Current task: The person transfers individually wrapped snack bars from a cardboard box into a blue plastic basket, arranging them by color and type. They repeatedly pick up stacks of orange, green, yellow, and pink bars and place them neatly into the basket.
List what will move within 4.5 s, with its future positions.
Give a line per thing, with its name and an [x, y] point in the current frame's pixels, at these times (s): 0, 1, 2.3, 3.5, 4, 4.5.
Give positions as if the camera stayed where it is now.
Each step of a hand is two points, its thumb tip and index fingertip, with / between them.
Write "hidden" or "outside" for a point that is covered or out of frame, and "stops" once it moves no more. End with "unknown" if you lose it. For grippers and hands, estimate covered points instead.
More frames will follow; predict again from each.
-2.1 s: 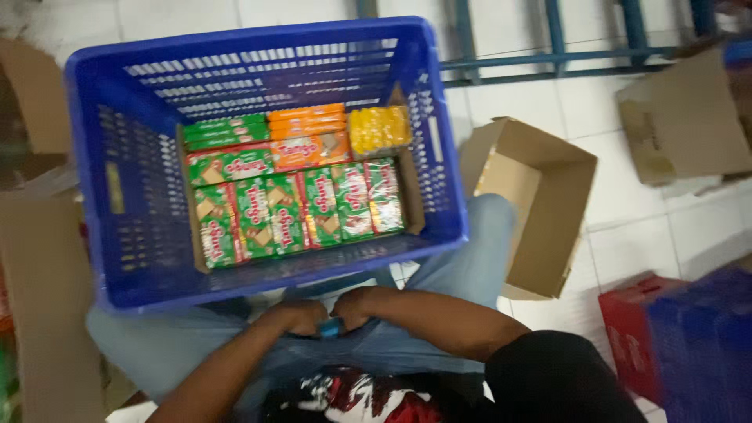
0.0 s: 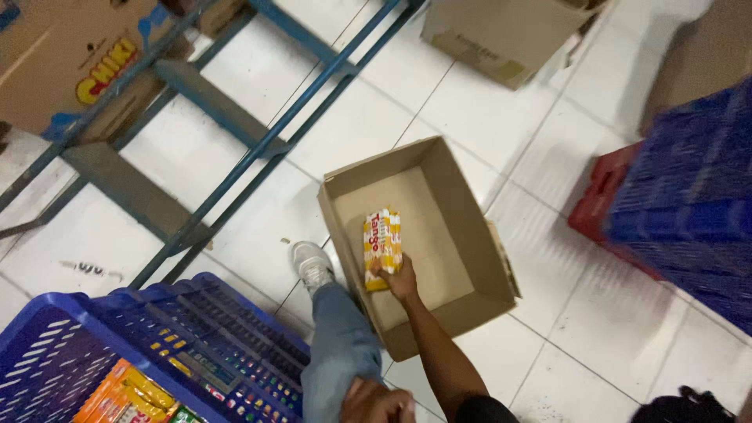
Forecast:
blue plastic basket: [147, 370] [147, 370] outside outside stops
yellow Tango wafer stack: [382, 247] outside [94, 343] [132, 326] [146, 323] [141, 327]
left hand: [412, 415]/outside outside [130, 365]/[68, 343] [158, 357]/[118, 328] [155, 346]/[139, 324] [132, 346]/[139, 335]
right hand: [373, 275]/[391, 260] outside outside/[64, 403] [100, 419]/[74, 407] [98, 422]/[72, 410] outside/[72, 413]

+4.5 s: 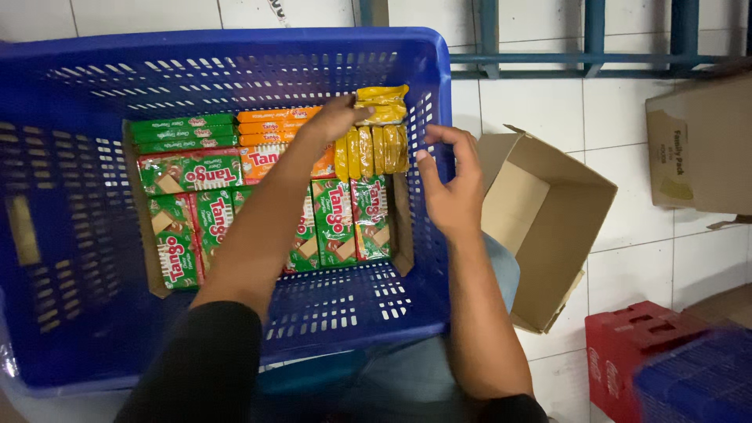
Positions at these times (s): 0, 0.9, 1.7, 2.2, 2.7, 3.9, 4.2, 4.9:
blue plastic basket: [233, 209] [224, 204] [223, 205] [227, 219] [269, 173] [244, 222] [257, 235] [249, 210]
teal plastic stool: [303, 381] [303, 381] [303, 381] [303, 381] [303, 381] [303, 381] [303, 381] outside
left hand: [373, 114]/[356, 107] [348, 99]/[345, 132] [297, 131]/[313, 137] [12, 347]/outside outside outside outside outside
right hand: [424, 156]/[429, 136] [427, 159]/[431, 135] [430, 153]/[434, 133] [430, 160]/[423, 140] [384, 159]/[381, 151] [273, 347]/[259, 340] [277, 362]/[265, 351] outside

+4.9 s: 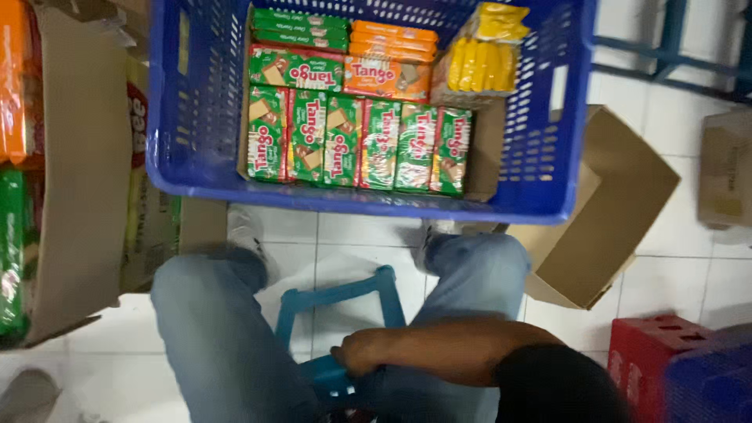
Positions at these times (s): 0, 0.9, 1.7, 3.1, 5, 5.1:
teal plastic stool: [329, 370] [338, 340] outside outside [337, 318] [351, 303]
cardboard box of wafer packs: [53, 170] [53, 170] [29, 173] outside outside outside
left hand: [231, 352]/[238, 352] [255, 355]/[263, 348] outside outside unknown
right hand: [352, 378]/[339, 360] [351, 358]/[340, 344] [102, 165]/[74, 178] [44, 174]/[69, 163] [323, 315]/[331, 317] [330, 312]/[335, 313]

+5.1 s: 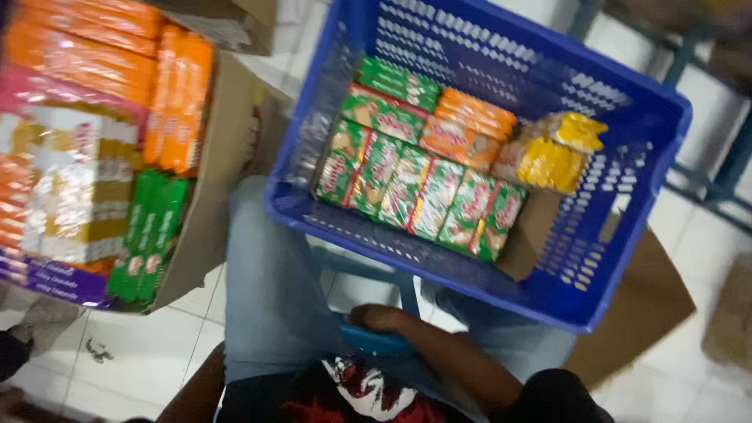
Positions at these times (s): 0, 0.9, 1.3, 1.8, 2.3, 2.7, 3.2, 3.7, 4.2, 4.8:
yellow Tango wafer stack: [80, 182] [91, 176] [105, 145] [79, 176] [74, 189] [168, 194] [338, 257] [401, 304] [459, 218] [421, 163]
right hand: [349, 330]/[351, 332] [345, 328]/[342, 311] [353, 323]/[350, 306] [283, 289]/[276, 279] [155, 247]/[155, 216] [166, 222]/[169, 180] [324, 299]/[333, 253] [409, 329]/[423, 289] [462, 241]/[475, 220] [418, 155]/[416, 164]

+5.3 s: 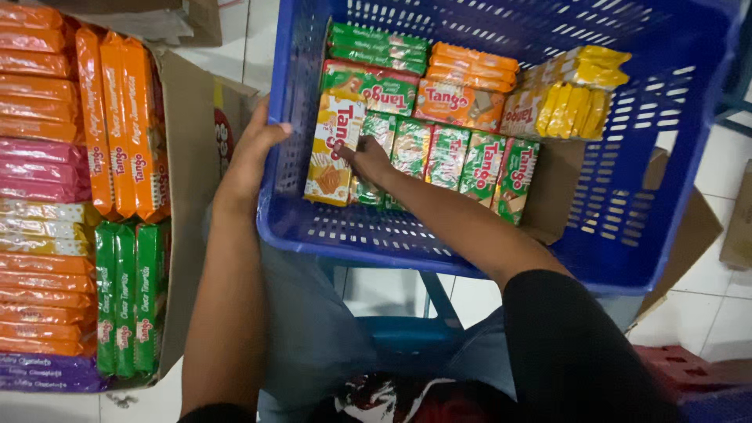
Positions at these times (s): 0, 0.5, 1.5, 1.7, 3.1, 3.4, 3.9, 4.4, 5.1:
blue plastic basket: [482, 135] [480, 146] [488, 154] [489, 148] [479, 174] [486, 183] [492, 181] stops
green Tango wafer stack: [130, 298] [130, 298] [130, 298] [130, 298] [129, 261] [124, 266] [93, 289] [97, 308] [480, 179]
left hand: [301, 132]/[296, 92] [291, 138]/[299, 101] [293, 140]/[294, 100] [292, 131]/[285, 94] [150, 313]/[81, 298] [150, 316]/[78, 304] [118, 342]/[33, 331] [26, 387]/outside [499, 321]/[524, 255]
right hand: [334, 153]/[356, 151] [332, 165]/[352, 143] [343, 204]/[366, 212] [319, 236]/[326, 234] [300, 267]/[299, 242] [302, 263]/[300, 240] [242, 291]/[238, 288] [212, 324]/[196, 262] [519, 211]/[482, 154]

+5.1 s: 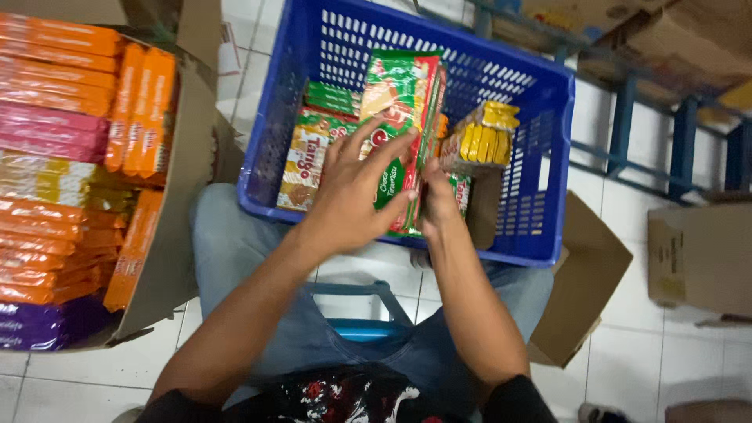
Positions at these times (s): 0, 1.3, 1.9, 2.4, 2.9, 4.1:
blue plastic basket: [409, 135] [411, 149] [406, 153] [412, 155] [417, 157] [426, 141]
green Tango wafer stack: [399, 135] [338, 180] [335, 186] [339, 187] [341, 185] [324, 189]
left hand: [408, 200]/[412, 140] [290, 107]/[287, 78] [289, 110]/[286, 81] [291, 113]/[287, 83] [290, 112]/[282, 83] [173, 167]/[121, 146]
right hand: [423, 149]/[408, 140] [339, 188]/[352, 175] [310, 151]/[308, 128] [309, 160]/[308, 137] [341, 206]/[368, 178] [311, 244]/[311, 216]

